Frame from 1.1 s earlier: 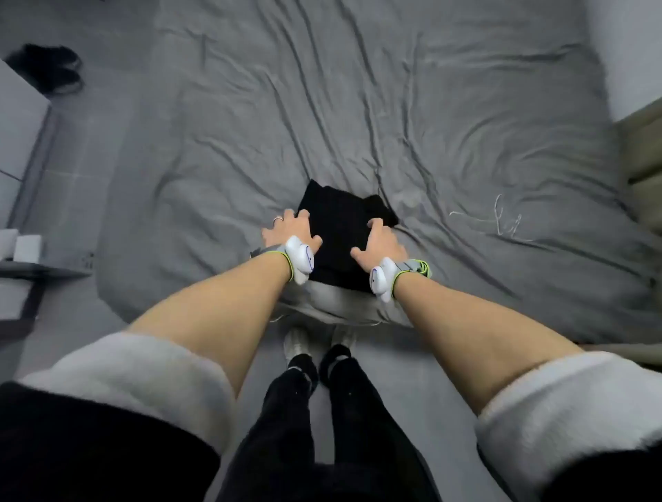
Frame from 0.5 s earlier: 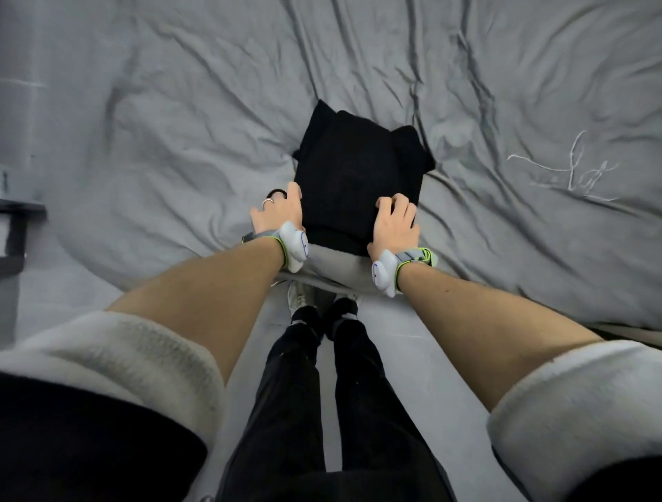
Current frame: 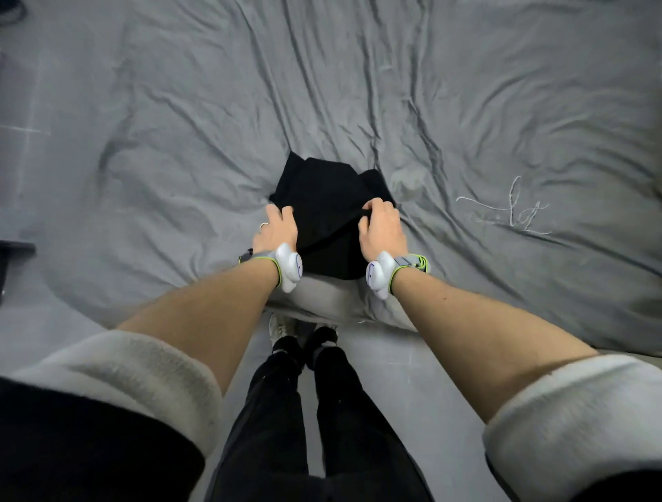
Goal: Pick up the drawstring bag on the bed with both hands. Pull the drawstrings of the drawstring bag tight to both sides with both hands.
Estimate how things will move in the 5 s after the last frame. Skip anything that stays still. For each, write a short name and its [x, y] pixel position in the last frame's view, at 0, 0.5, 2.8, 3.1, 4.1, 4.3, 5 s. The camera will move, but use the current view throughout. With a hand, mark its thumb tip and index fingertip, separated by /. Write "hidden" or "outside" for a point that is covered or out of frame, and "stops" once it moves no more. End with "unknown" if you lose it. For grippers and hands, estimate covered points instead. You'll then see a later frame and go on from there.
black drawstring bag: [329, 215] [346, 188] [345, 182] [347, 175] [351, 177] [348, 178] [347, 168]
left hand: [280, 248]/[286, 219] [267, 155]/[273, 150] unknown
right hand: [371, 215]/[369, 208] [417, 154]/[419, 173] [479, 158]/[483, 156] [462, 159]/[456, 169] [448, 141]/[428, 174] [494, 151]/[472, 159] [438, 163]/[439, 171]

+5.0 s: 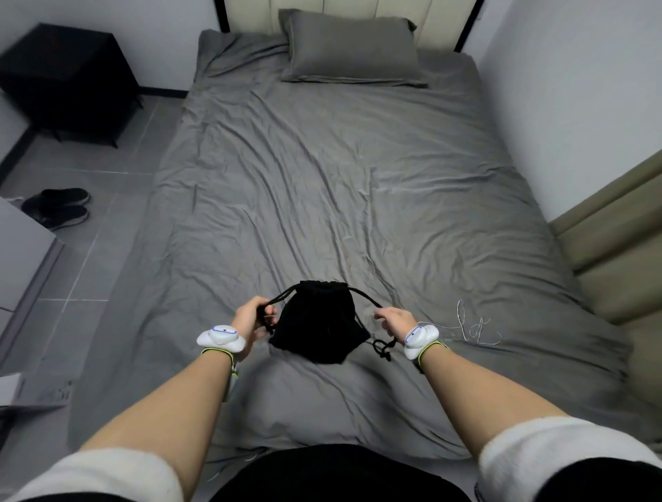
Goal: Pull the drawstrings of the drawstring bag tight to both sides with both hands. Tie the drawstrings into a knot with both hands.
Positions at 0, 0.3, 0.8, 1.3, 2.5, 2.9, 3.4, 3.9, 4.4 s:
black drawstring bag: [320, 324] [320, 327] [319, 327] [329, 337] [325, 334] [322, 330] [329, 328] [321, 326] [326, 330]
left hand: [266, 301]/[268, 310] [257, 314]/[266, 329] [258, 274]/[257, 261] [344, 291]/[349, 301] [328, 290]/[310, 272] [324, 287]/[316, 277] [324, 295]/[323, 293] [277, 300]/[279, 304] [301, 315]/[295, 302]
right hand: [378, 313]/[378, 320] [387, 308]/[379, 311] [385, 274]/[382, 273] [332, 269]/[322, 265] [321, 302]/[321, 287] [320, 293]/[320, 288] [321, 281]/[322, 296] [356, 289]/[374, 301] [359, 299]/[364, 304]

